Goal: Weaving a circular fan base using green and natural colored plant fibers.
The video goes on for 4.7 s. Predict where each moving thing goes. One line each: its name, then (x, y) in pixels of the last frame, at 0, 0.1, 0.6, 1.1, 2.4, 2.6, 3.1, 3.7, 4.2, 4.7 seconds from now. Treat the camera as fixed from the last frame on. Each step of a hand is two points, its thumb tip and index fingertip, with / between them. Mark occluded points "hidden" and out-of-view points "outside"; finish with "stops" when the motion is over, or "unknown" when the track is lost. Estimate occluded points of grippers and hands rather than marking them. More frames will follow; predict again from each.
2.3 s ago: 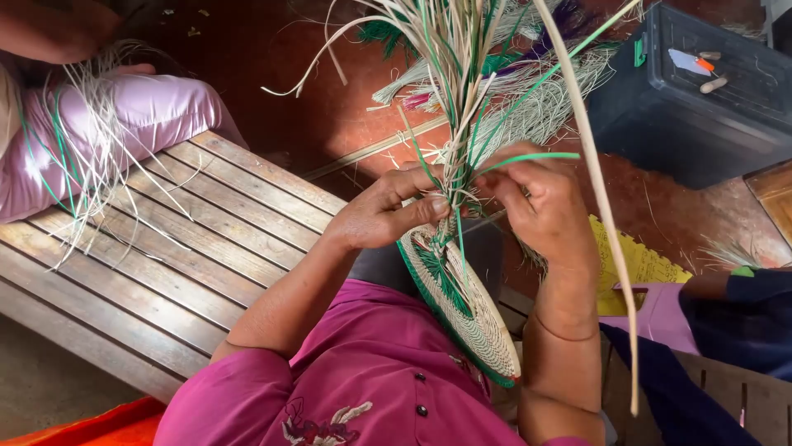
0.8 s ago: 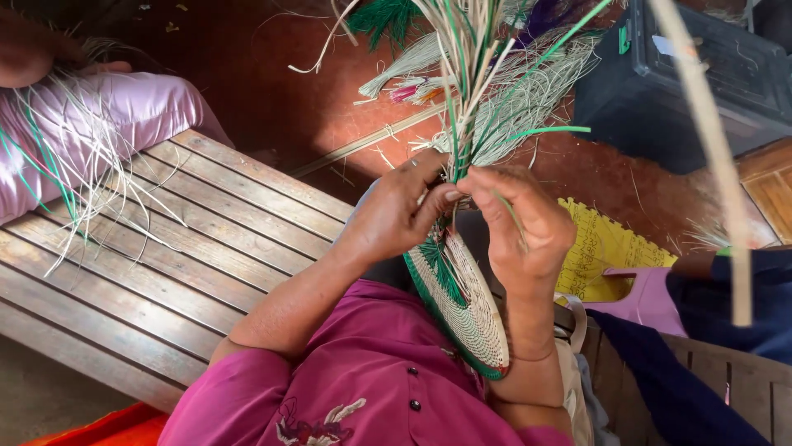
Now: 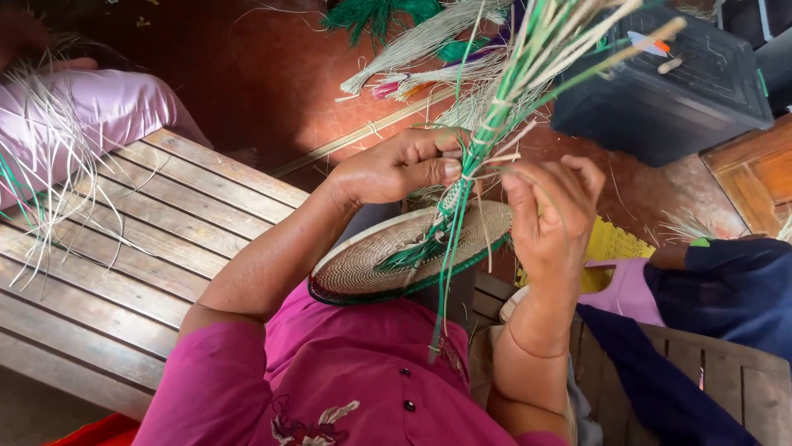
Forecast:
green and natural woven fan with fiber handle: (445, 217) (448, 220) (443, 210) (439, 208) (431, 212) (431, 211) (441, 226) (442, 226) stops
left hand: (466, 175)/(487, 172) (473, 186)/(490, 187) (474, 168)/(481, 171) (470, 160)/(472, 170) (453, 162)/(437, 180) (447, 164)/(434, 174) (461, 179)/(462, 190) (460, 176)/(457, 187) (479, 188)/(489, 156) (444, 173)/(443, 188)
right hand: (512, 174)/(507, 164) (512, 156)/(509, 160) (450, 189)/(491, 155) (448, 186)/(442, 181) (437, 187)/(433, 190) (435, 191)/(427, 192) (467, 191)/(469, 171) (460, 199)/(461, 196) (505, 176)/(497, 174) (471, 195)/(471, 180)

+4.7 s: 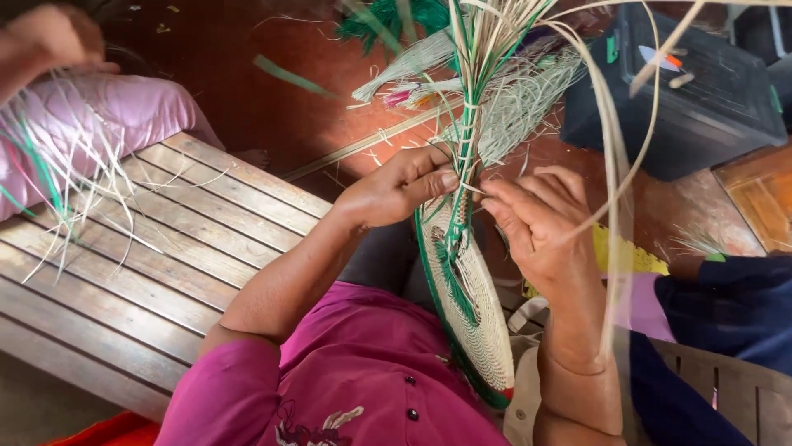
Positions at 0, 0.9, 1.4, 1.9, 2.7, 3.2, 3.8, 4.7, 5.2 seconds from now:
green and natural woven fan with fiber handle: (458, 235) (441, 237) (444, 237) (436, 241) (446, 235) (445, 206) (453, 217) stops
left hand: (458, 179)/(456, 193) (450, 189)/(434, 203) (446, 186)/(440, 199) (440, 181)/(429, 196) (447, 184)/(439, 182) (459, 131)/(483, 100) (464, 166)/(489, 157) (467, 172)/(467, 181) (465, 170)/(446, 190)
right hand: (483, 201)/(483, 187) (442, 199)/(446, 174) (457, 194)/(442, 195) (428, 215)/(427, 210) (464, 184)/(454, 184) (561, 279)/(584, 265) (499, 183)/(492, 174) (464, 179)/(462, 174) (469, 191)/(472, 175)

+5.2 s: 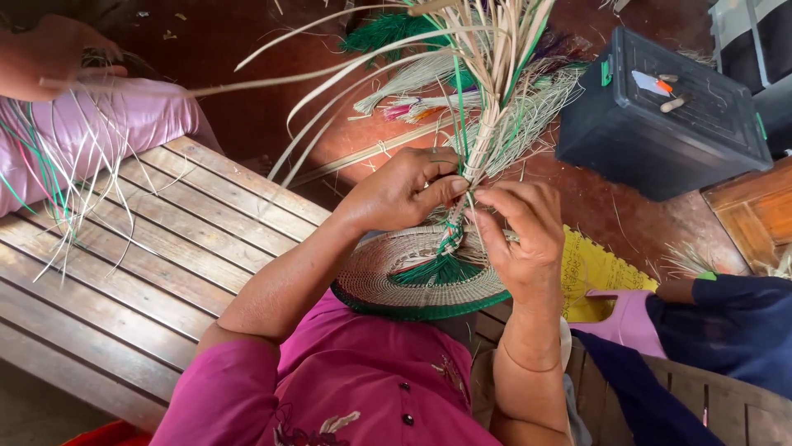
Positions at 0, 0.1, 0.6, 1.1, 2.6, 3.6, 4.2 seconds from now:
green and natural woven fan with fiber handle: (452, 232) (453, 234) (455, 235) (450, 239) (441, 243) (450, 237) (454, 201)
left hand: (469, 185)/(450, 204) (467, 183)/(450, 202) (468, 182)/(453, 196) (461, 183)/(447, 199) (460, 201)/(453, 217) (462, 177)/(456, 177) (472, 156)/(503, 144)
right hand: (471, 206)/(475, 191) (471, 201)/(464, 196) (494, 189)/(497, 185) (441, 210)/(435, 214) (443, 213)/(437, 211) (459, 163)/(456, 163) (518, 150)/(515, 156)

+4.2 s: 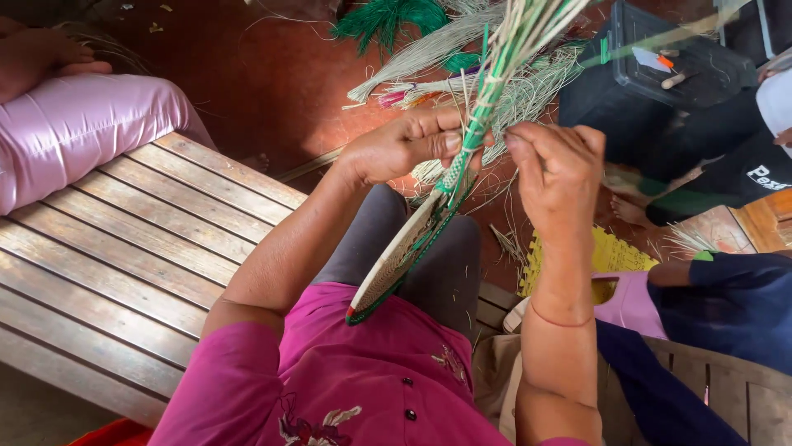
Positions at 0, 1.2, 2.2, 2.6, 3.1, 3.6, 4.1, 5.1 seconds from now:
green and natural woven fan with fiber handle: (445, 188) (447, 191) (450, 216) (452, 220) (454, 218) (445, 215) (445, 217) (451, 226)
left hand: (463, 142)/(494, 127) (474, 150)/(473, 157) (478, 167)/(495, 166) (481, 170)/(492, 171) (486, 171)/(477, 187) (478, 156)/(476, 171) (459, 179)/(473, 183) (475, 183)/(486, 189)
right hand: (510, 133)/(507, 139) (466, 167)/(449, 167) (485, 176)/(515, 146) (485, 175)/(483, 168) (497, 178)/(490, 176) (487, 189)/(504, 167) (470, 202)/(475, 195) (488, 166)/(485, 155)

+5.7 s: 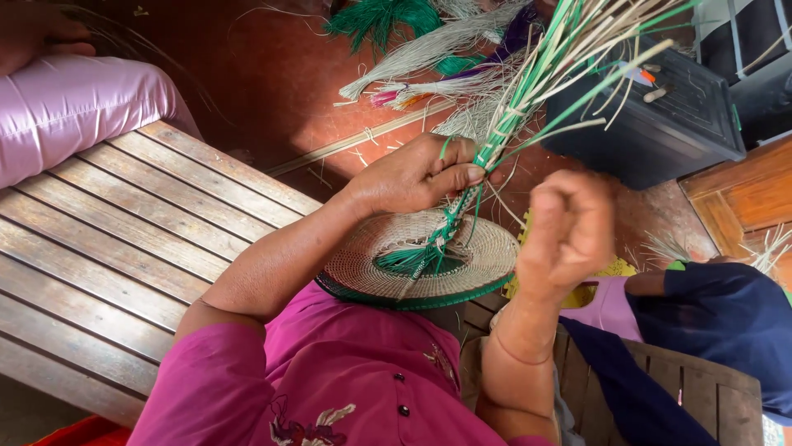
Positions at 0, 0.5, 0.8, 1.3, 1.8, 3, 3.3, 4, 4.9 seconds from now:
green and natural woven fan with fiber handle: (445, 227) (470, 233) (469, 237) (469, 241) (473, 246) (471, 240) stops
left hand: (483, 177)/(465, 192) (503, 187)/(514, 184) (494, 195)/(510, 193) (498, 206)/(519, 191) (503, 209)/(523, 197) (514, 203)/(517, 217) (511, 199)/(514, 219) (511, 193)/(500, 222) (523, 188)/(515, 214)
right hand: (533, 186)/(537, 177) (496, 212)/(511, 212) (494, 220)/(506, 221) (495, 233)/(505, 235) (499, 241)/(509, 243) (508, 222)/(507, 224) (534, 207)/(538, 207) (534, 205)/(539, 207) (546, 213)/(553, 215)

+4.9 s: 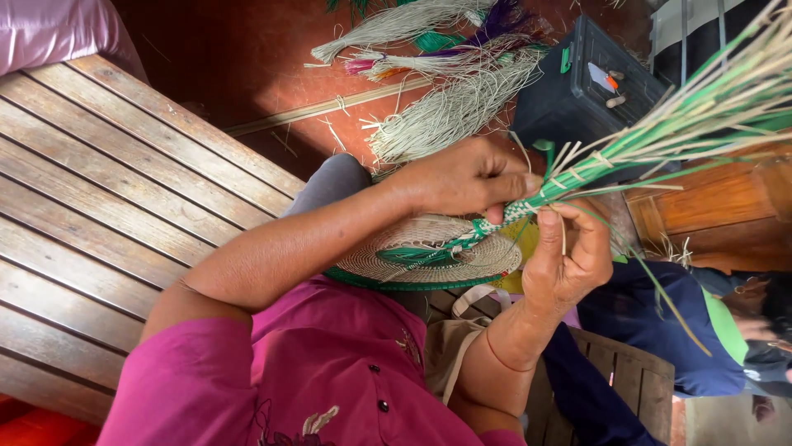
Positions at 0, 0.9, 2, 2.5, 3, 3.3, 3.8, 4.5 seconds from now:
left hand: (532, 185)/(519, 211) (535, 199)/(545, 206) (536, 199)/(524, 214) (530, 198)/(527, 209) (527, 197)/(525, 206) (526, 193)/(515, 203) (529, 190)/(534, 199) (518, 184)/(511, 198)
right hand: (546, 211)/(552, 214) (544, 203)/(559, 202) (551, 203)/(562, 201) (566, 191)/(578, 188) (558, 180)/(566, 170) (583, 210)/(593, 207) (541, 189)/(539, 182) (485, 220)/(494, 211)

